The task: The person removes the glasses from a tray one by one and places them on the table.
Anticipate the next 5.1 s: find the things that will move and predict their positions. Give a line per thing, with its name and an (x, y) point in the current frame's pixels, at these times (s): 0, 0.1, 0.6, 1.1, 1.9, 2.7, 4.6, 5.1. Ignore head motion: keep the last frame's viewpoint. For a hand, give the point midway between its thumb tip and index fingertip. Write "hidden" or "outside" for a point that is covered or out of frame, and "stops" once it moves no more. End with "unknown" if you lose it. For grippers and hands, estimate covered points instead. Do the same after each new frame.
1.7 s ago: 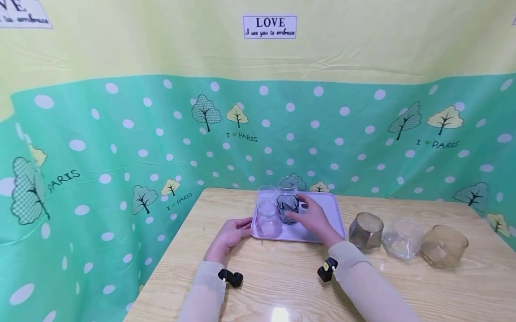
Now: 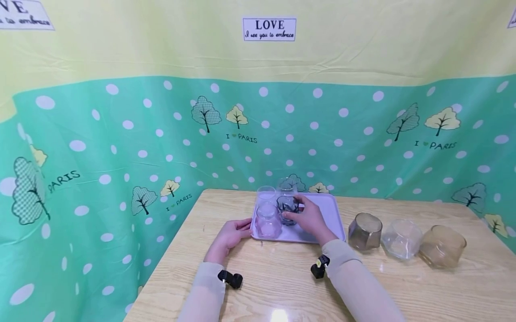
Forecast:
dark green glass: (287, 210) (287, 210) (287, 211) (288, 211) (293, 211) (305, 208) hidden hidden
right hand: (287, 206) (286, 205) (287, 205) (288, 207) (291, 208) (306, 205) unknown

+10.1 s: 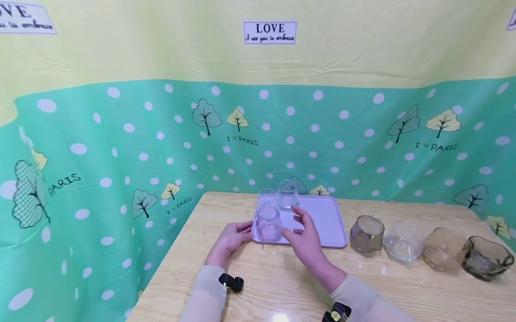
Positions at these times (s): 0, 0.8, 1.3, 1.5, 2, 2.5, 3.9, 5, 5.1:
pink glass: (268, 224) (268, 224) (268, 223) (269, 222) (269, 222) (269, 223) (289, 237) (327, 256) (330, 259)
right hand: (285, 218) (270, 215) (266, 216) (266, 216) (265, 218) (265, 218) (286, 231) (326, 251) (330, 254)

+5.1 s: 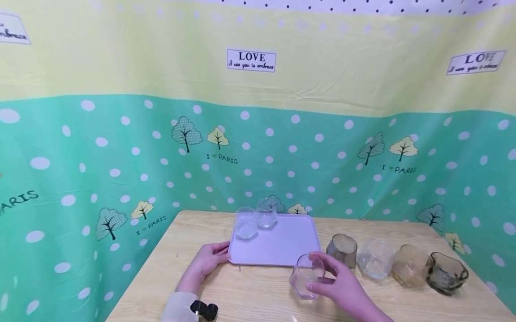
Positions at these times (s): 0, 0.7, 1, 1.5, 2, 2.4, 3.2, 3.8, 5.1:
pink glass: (308, 276) (334, 285) (343, 284) (349, 285) (350, 282) (350, 281) stops
right hand: (308, 271) (334, 279) (343, 278) (350, 279) (354, 277) (354, 275) (353, 273) (356, 255) (259, 238)

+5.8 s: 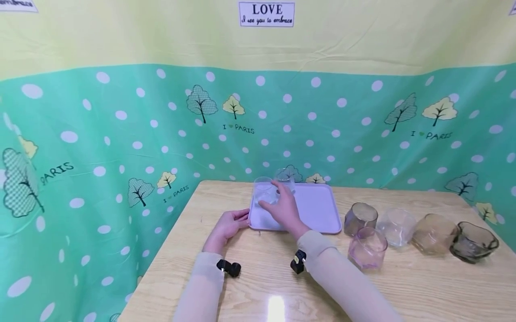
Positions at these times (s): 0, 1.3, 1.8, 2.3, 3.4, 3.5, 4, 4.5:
clear faceted glass: (264, 193) (263, 194) (263, 195) (264, 195) (270, 195) (273, 195) (315, 205) (364, 209)
right hand: (262, 191) (261, 187) (261, 190) (263, 191) (269, 190) (273, 190) (317, 194) (368, 198)

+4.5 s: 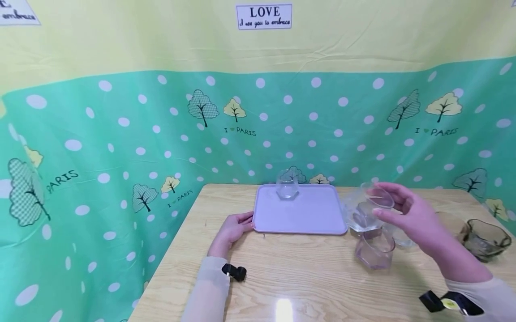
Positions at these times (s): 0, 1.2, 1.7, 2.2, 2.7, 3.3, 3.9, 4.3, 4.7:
clear faceted glass: (368, 209) (428, 242) (420, 256) (414, 259) stops
right hand: (372, 197) (436, 235) (429, 249) (421, 252) (422, 250) (429, 238) (392, 208) (333, 202) (292, 197)

